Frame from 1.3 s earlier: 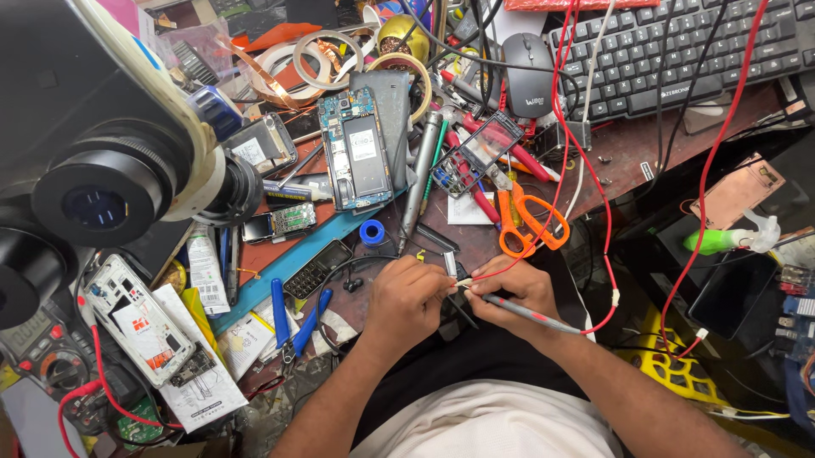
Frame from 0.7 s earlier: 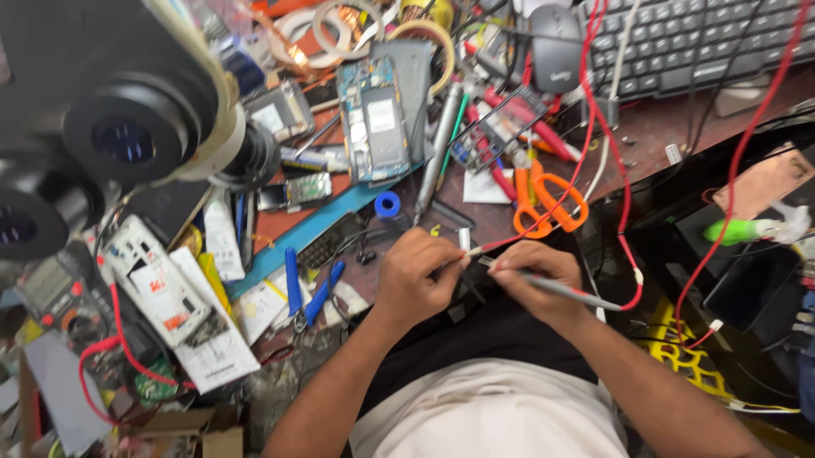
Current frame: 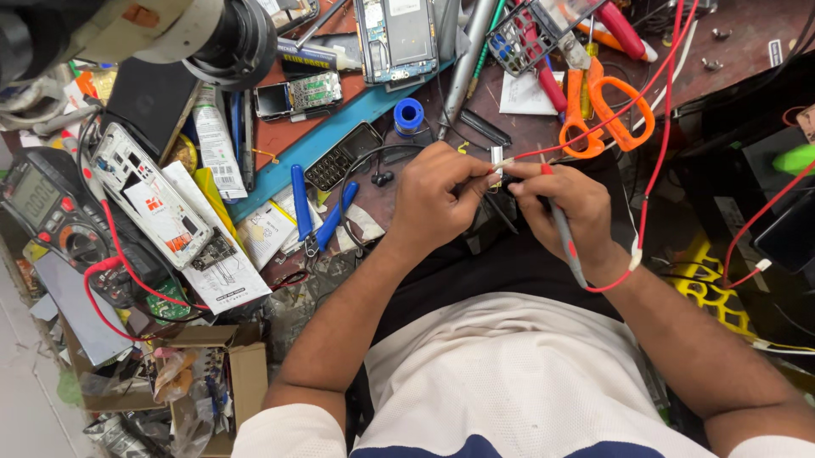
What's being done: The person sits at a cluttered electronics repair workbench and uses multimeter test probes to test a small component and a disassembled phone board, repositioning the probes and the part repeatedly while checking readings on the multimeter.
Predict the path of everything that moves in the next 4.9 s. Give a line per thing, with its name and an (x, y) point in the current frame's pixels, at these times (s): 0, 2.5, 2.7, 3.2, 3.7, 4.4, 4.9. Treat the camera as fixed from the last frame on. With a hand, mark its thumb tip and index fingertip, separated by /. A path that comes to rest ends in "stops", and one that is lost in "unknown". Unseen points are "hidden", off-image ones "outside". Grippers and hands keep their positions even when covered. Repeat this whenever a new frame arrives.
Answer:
grey multimeter probe with red tip and thin red lead: hidden (58, 256) (224, 295) (596, 385) (692, 391) (608, 238) (617, 237)
grey multimeter probe with black lead: hidden (56, 263) (198, 304) (507, 394) (386, 428) (477, 257) (472, 252)
grey test probe with thick taped red lead: (564, 232) (451, 67) hidden hidden hidden hidden hidden
left hand: (497, 176)/(488, 171) (80, 261)/(69, 274) (267, 370)/(249, 365) (493, 411)/(481, 371) (416, 367)/(417, 353) (516, 230)/(509, 197) (531, 224)/(518, 207)
right hand: (518, 186)/(524, 186) (409, 128)/(372, 124) (308, 334)/(313, 226) (540, 369)/(545, 353) (618, 435)/(667, 364) (551, 217)/(563, 203) (548, 214)/(566, 206)

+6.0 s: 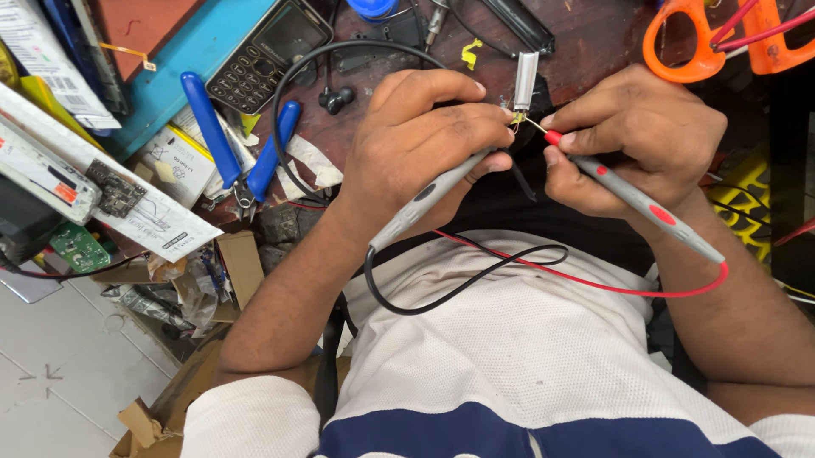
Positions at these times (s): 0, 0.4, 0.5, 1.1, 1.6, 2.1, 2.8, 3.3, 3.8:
grey multimeter probe with red tip and thin red lead: (632, 196) (632, 195) (632, 195) (663, 157) (679, 112) (664, 132) (602, 230) (506, 340) (392, 313)
grey multimeter probe with black lead: (428, 197) (428, 196) (428, 195) (477, 153) (494, 118) (486, 116) (421, 294) (472, 372) (387, 315)
left hand: (515, 162)/(499, 136) (516, 162)/(500, 136) (515, 162)/(501, 136) (531, 146)/(525, 116) (539, 126)/(532, 102) (531, 127)/(525, 99) (502, 240)/(500, 231) (458, 327)/(465, 312) (377, 324)/(370, 306)
right hand: (542, 142)/(570, 138) (542, 140)/(571, 140) (541, 141)/(569, 140) (580, 110)/(605, 108) (604, 76)/(630, 76) (588, 82)/(611, 86) (545, 200)/(548, 182) (485, 302)/(466, 292) outside

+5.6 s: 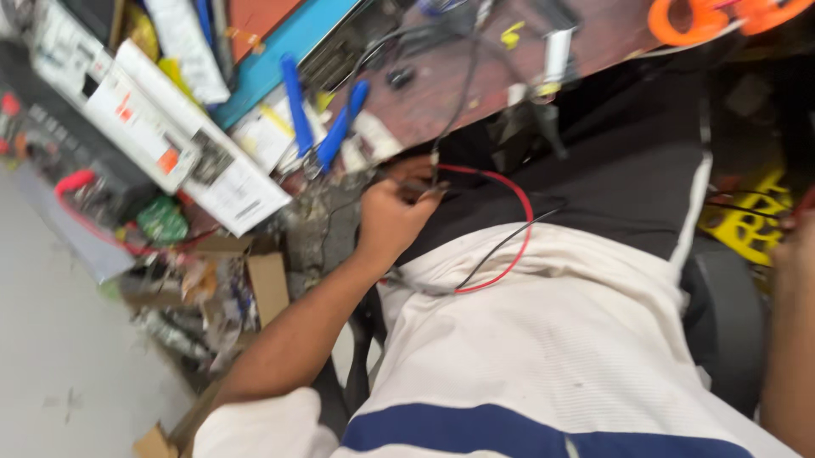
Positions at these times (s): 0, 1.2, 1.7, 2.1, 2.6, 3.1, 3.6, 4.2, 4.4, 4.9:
small green circuit board on black earphone cable: (434, 168) (436, 169) (444, 171) (445, 176) (452, 177) (456, 177) (462, 172) (474, 161) stops
red charging cable with white plug: (787, 223) hidden (484, 183) (461, 185) (460, 191) (458, 189) (468, 179) (484, 164) stops
left hand: (443, 190)/(431, 169) (444, 202)/(419, 166) (441, 185)/(442, 175) (436, 187)/(441, 178) (442, 189)/(448, 179) (445, 189)/(449, 180) (451, 183)/(453, 163) (473, 174)/(474, 152) stops
right hand: outside/(799, 166) (708, 219)/(714, 189) (491, 195)/(479, 173) (473, 193)/(466, 178) (469, 199)/(464, 185) (466, 198)/(462, 185) (472, 192)/(471, 167) (485, 175)/(483, 156) stops

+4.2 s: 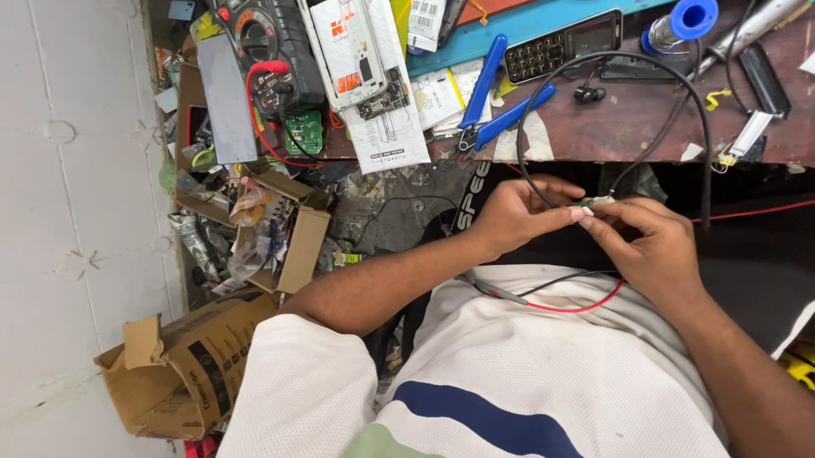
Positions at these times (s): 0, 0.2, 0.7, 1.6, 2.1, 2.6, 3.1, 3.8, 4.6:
small green circuit board on black earphone cable: (592, 202) (592, 203) (594, 204) (564, 195) (565, 195) (565, 195) (569, 196) (583, 207) (589, 210)
red charging cable with white plug: (585, 211) (585, 211) (588, 213) (565, 202) (567, 202) (567, 204) (568, 204) (579, 213) (583, 219)
left hand: (575, 215)/(581, 197) (575, 217)/(581, 198) (575, 217)/(585, 198) (552, 191)/(555, 190) (550, 194)/(554, 190) (552, 202)/(557, 194) (554, 196)/(558, 194) (564, 208)/(568, 202) (564, 214)/(572, 206)
right hand: (587, 221)/(592, 203) (585, 221)/(593, 202) (589, 222)/(594, 204) (565, 211)/(570, 194) (569, 213)/(570, 196) (566, 213)/(569, 200) (567, 214)/(574, 199) (580, 228)/(590, 207) (584, 229)/(593, 213)

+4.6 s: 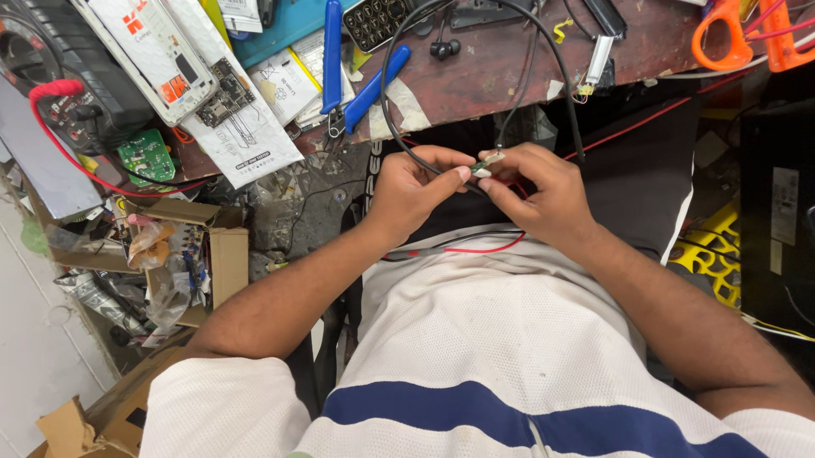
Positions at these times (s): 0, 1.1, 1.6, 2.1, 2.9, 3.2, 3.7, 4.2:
grey multimeter probe with red tip and thin red lead: (410, 254) (410, 254) (410, 254) (410, 254) (410, 254) (410, 254) (410, 254) (442, 272)
small green circuit board on black earphone cable: (485, 163) (481, 162) (483, 162) (486, 165) (483, 168) (473, 146) (463, 150) (463, 150)
red charging cable with white plug: (481, 173) (491, 181) (489, 183) (491, 183) (496, 190) (513, 223) hidden hidden
left hand: (464, 172)/(470, 163) (466, 175)/(468, 178) (468, 177)/(469, 178) (471, 179)/(473, 181) (465, 179)/(467, 180) (455, 165)/(456, 153) (420, 268)/(406, 231) (435, 283)/(423, 277)
right hand: (485, 183)/(488, 165) (484, 186)/(491, 166) (480, 189)/(488, 171) (478, 191)/(491, 173) (477, 193)/(489, 174) (509, 234)/(511, 219) (561, 265)/(570, 220) (623, 230)/(645, 227)

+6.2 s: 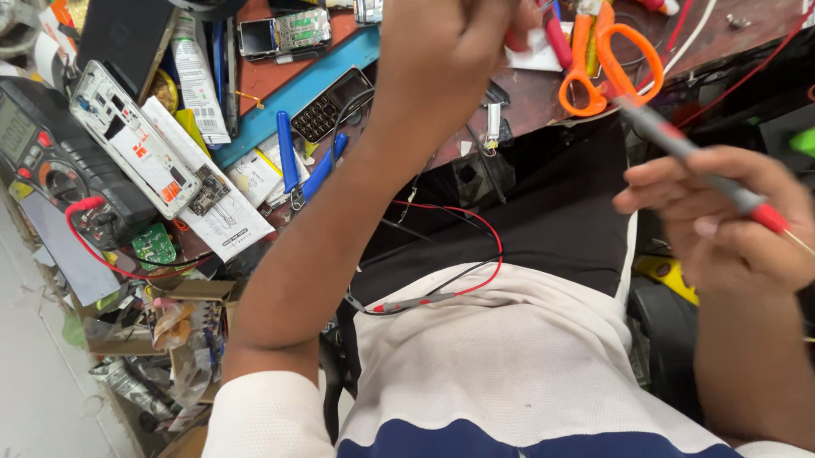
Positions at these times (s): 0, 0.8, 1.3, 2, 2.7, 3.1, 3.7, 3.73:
grey test probe with thick taped red lead: (700, 163) (593, 230) (605, 192) (630, 198) (593, 152) (615, 196) (611, 184) (612, 185)
red test lead with taped tip: (537, 10) (465, 127) (489, 116) (485, 170) (467, 148) (491, 147) (494, 161) (495, 161)
left hand: outside/(505, 18) (471, 150)/(460, 142) (483, 146)/(481, 135) (507, 220)/(512, 211) (482, 161)/(478, 146) (484, 152)/(491, 140) (473, 149)/(488, 145) (472, 149)/(488, 146)
right hand: (703, 234)/(696, 167) (559, 267)/(633, 185) (574, 224)/(560, 237) (530, 218)/(551, 209) (542, 191)/(547, 170) (572, 218)/(578, 181) (589, 205)/(646, 148) (589, 205)/(645, 148)

